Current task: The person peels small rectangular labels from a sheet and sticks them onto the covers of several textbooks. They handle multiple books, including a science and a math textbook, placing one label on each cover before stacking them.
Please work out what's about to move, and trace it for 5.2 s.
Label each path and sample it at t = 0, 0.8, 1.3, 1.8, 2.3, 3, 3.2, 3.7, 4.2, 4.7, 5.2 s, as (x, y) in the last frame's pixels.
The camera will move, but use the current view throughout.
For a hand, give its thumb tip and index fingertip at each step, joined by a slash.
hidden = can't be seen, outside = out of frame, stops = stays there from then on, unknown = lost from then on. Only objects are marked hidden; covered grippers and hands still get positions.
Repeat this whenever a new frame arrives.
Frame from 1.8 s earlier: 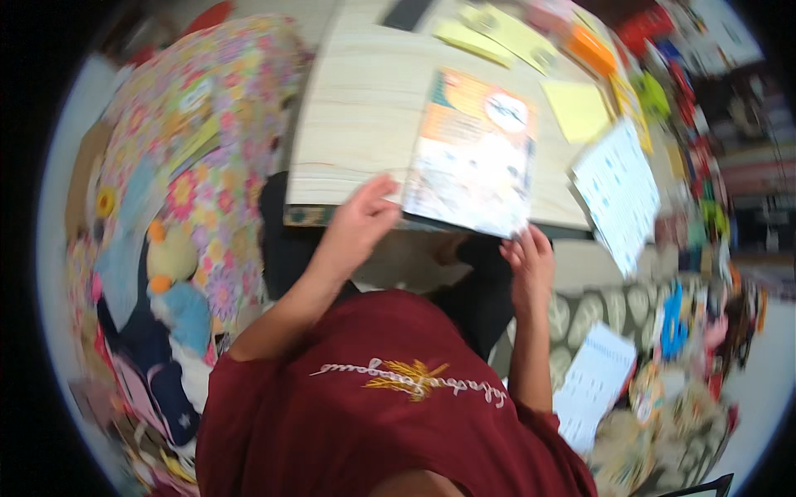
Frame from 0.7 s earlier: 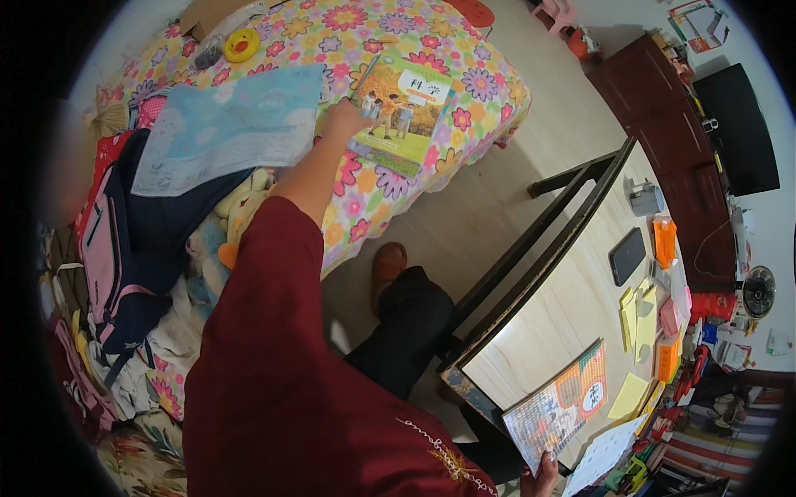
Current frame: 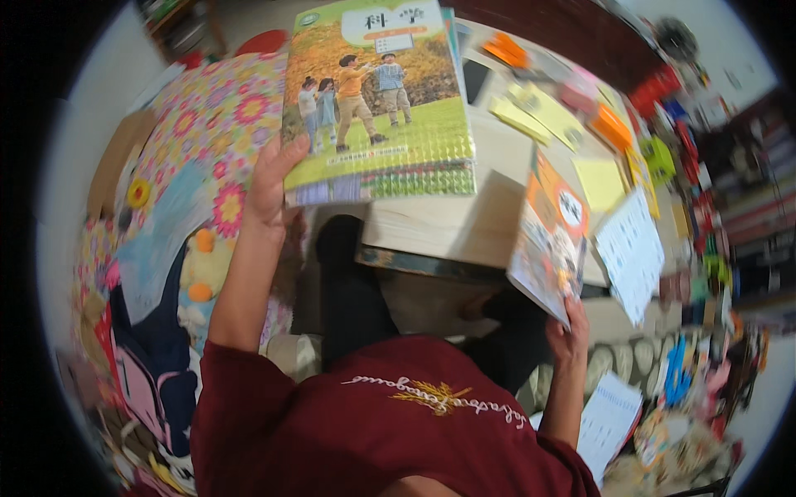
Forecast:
orange Chinese language textbook: (550, 234) (541, 239) (513, 235) (513, 235) (513, 235) hidden hidden hidden hidden hidden hidden
green science textbook: (377, 93) (461, 220) (488, 217) (557, 245) (554, 240) (563, 240) (563, 240) (552, 238) (553, 232) (597, 244) (516, 221)
teal morality and law textbook: (386, 180) (440, 290) (405, 227) (451, 227) (450, 200) (475, 229) (475, 228) (471, 226) (526, 229) stops
blue and green textbook: (398, 190) (457, 298) (421, 184) stops
left hand: (302, 140)/(313, 117) (404, 281)/(389, 222) (411, 301)/(425, 257) (408, 295)/(415, 241) (391, 260)/(396, 237) (414, 285)/(431, 253) (406, 289)/(421, 249) (409, 277)/(406, 221) (422, 298)/(425, 242) (424, 293)/(419, 239) (416, 291)/(414, 229)
right hand: (569, 296)/(563, 286) (575, 274)/(587, 265) (510, 269)/(505, 267) (593, 303)/(590, 300) (579, 301)/(574, 302) (578, 302)/(573, 299) (575, 302)/(571, 296) (572, 292)/(563, 296) (571, 288)/(562, 289) (633, 297)/(629, 291) (547, 287)/(537, 281)

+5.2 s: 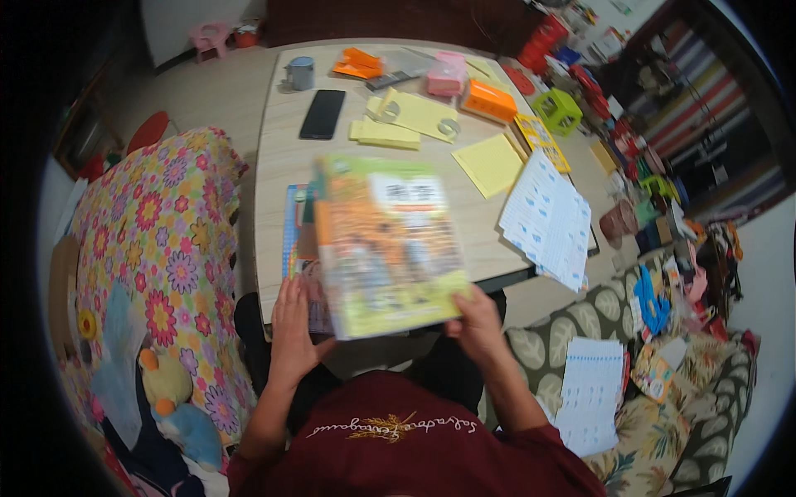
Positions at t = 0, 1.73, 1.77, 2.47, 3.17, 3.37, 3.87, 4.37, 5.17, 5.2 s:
green science textbook: (389, 245) (357, 250) (361, 251) (351, 251) stops
sheet of colorful name labels: hidden (642, 316) (642, 316) (642, 316) (643, 279) (568, 277) (407, 301) (377, 317) (362, 291) (360, 291)
left hand: (332, 337)/(304, 283) (283, 273)/(279, 253) (277, 273)/(272, 253) (306, 229)/(295, 217) (425, 281)/(428, 270) (540, 333)/(537, 314) (395, 316)/(412, 299) (373, 326)/(379, 308) (379, 319)/(378, 296) (379, 319)/(379, 297)
right hand: (456, 292)/(445, 288) (400, 308)/(399, 293) (423, 319)/(412, 308) (632, 332)/(629, 329) (636, 306)/(638, 293) (587, 328)/(581, 304) (486, 344)/(484, 337) (418, 319)/(417, 299) (400, 318)/(404, 300) (398, 320)/(401, 302)

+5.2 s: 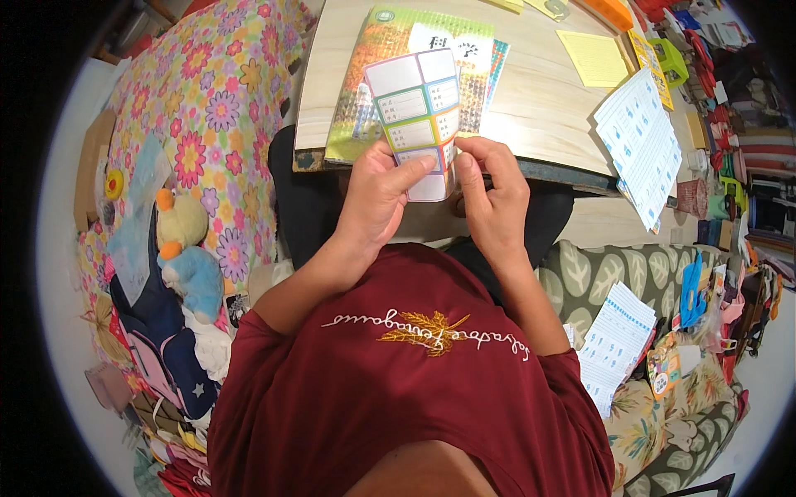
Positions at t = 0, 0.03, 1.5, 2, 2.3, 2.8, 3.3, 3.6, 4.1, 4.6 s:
sheet of colorful name labels: (417, 122) (415, 121) (444, 128) (443, 121) (437, 114) (443, 132) (429, 117) (429, 118) (424, 107) (429, 116)
left hand: (429, 158)/(436, 132) (429, 157)/(437, 132) (445, 155)/(441, 125) (447, 146)/(432, 102) (456, 155)/(440, 99) (453, 149)/(442, 100) (447, 141)/(447, 120) (447, 150)/(451, 129) (417, 119)/(428, 95) (441, 139)/(445, 122)
right hand: (456, 164)/(466, 145) (453, 166)/(463, 146) (488, 156)/(495, 141) (468, 164)/(480, 127) (463, 170)/(472, 142) (467, 166)/(470, 155) (471, 155)/(478, 147) (473, 153)/(480, 142) (494, 176)/(507, 142) (476, 163)/(482, 148)

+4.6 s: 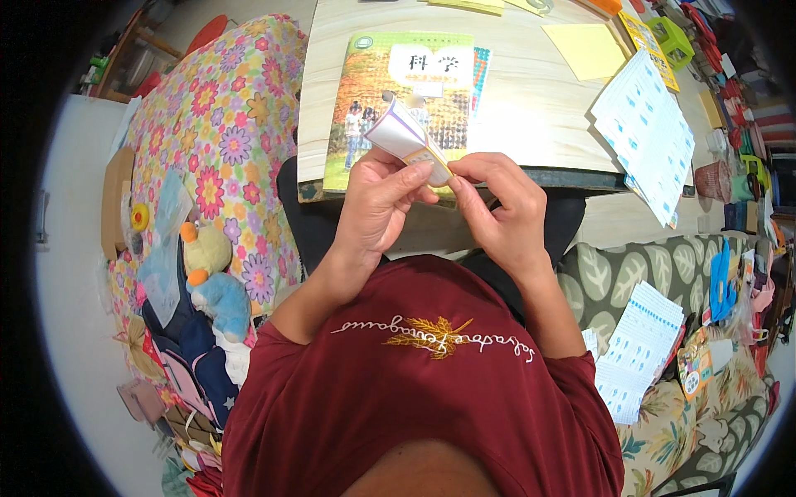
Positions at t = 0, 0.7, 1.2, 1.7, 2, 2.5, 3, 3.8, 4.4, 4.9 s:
sheet of colorful name labels: (408, 142) (427, 135) (440, 127) (428, 126) (427, 124) (427, 121) (438, 122) (540, 139) (551, 122) (554, 100)
small white name label: hidden hidden hidden hidden hidden hidden hidden (542, 154) (615, 155) (626, 161)
left hand: (418, 165)/(424, 146) (441, 171)/(441, 149) (429, 162)/(431, 136) (437, 160)/(430, 138) (444, 158)/(434, 137) (445, 153)/(437, 131) (445, 149)/(443, 131) (532, 151)/(533, 129) (538, 119)/(546, 102) (512, 107)/(513, 49)
right hand: (458, 183)/(461, 168) (464, 179)/(465, 173) (457, 185)/(465, 164) (456, 179)/(462, 160) (468, 171)/(465, 157) (469, 169)/(468, 155) (477, 166)/(480, 162) (574, 166)/(570, 172) (628, 153)/(621, 155) (637, 170)/(629, 173)

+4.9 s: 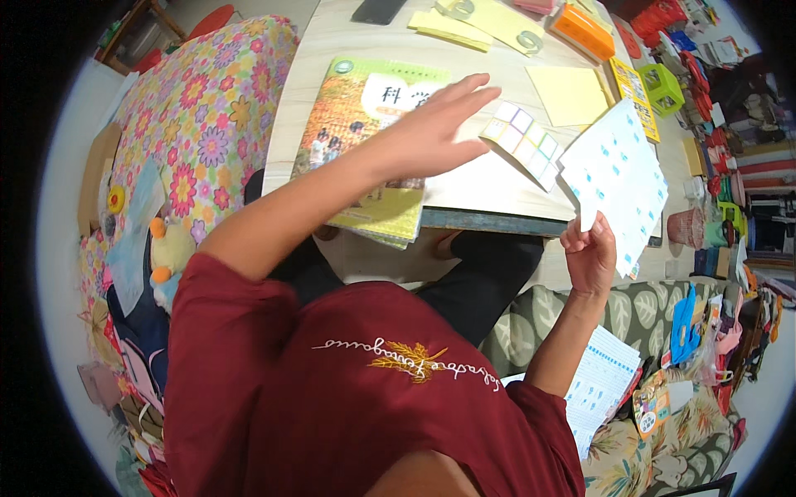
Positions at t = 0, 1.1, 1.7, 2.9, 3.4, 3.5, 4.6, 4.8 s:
green science textbook: (373, 143) (371, 145) (281, 73) (434, 33) (449, 36) (456, 34) (453, 45) (453, 45)
small white name label: (587, 212) (492, 166) (524, 168) (509, 168) (512, 172) (516, 172) (541, 178) (507, 166)
left hand: (472, 152)/(484, 91) (317, 161)/(318, 139) (207, 94)/(215, 74) (401, 34)/(392, 16) (400, 18)/(409, 27) (406, 19)/(412, 30) (300, 141)/(309, 146) (293, 146)/(296, 146)
right hand: (597, 222)/(589, 224) (496, 181)/(488, 194) (525, 182)/(514, 181) (518, 176)/(507, 181) (522, 180)/(509, 186) (523, 180)/(510, 187) (544, 191)/(533, 189) (518, 182)/(507, 176)

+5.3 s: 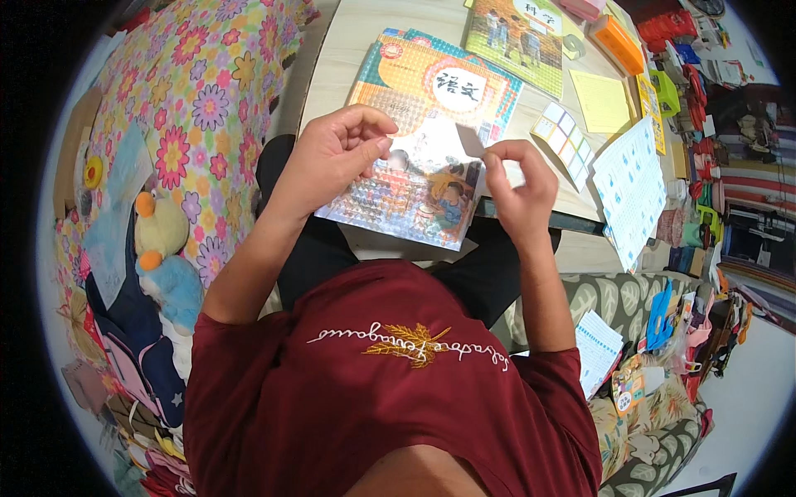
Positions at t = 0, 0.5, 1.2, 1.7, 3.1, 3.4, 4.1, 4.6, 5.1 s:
small white name label: (470, 140) (437, 162) (441, 144) (441, 139) (443, 121) stops
left hand: (384, 137)/(393, 132) (404, 152)/(408, 179) (375, 205)/(376, 200) unknown
right hand: (490, 159)/(491, 154) (468, 185)/(468, 167) (468, 170)/(467, 155) (471, 161)/(471, 147) (468, 143)/(466, 132) (466, 145)/(465, 135) (467, 149)/(461, 135) (477, 151)/(469, 131) (456, 174)/(471, 124)

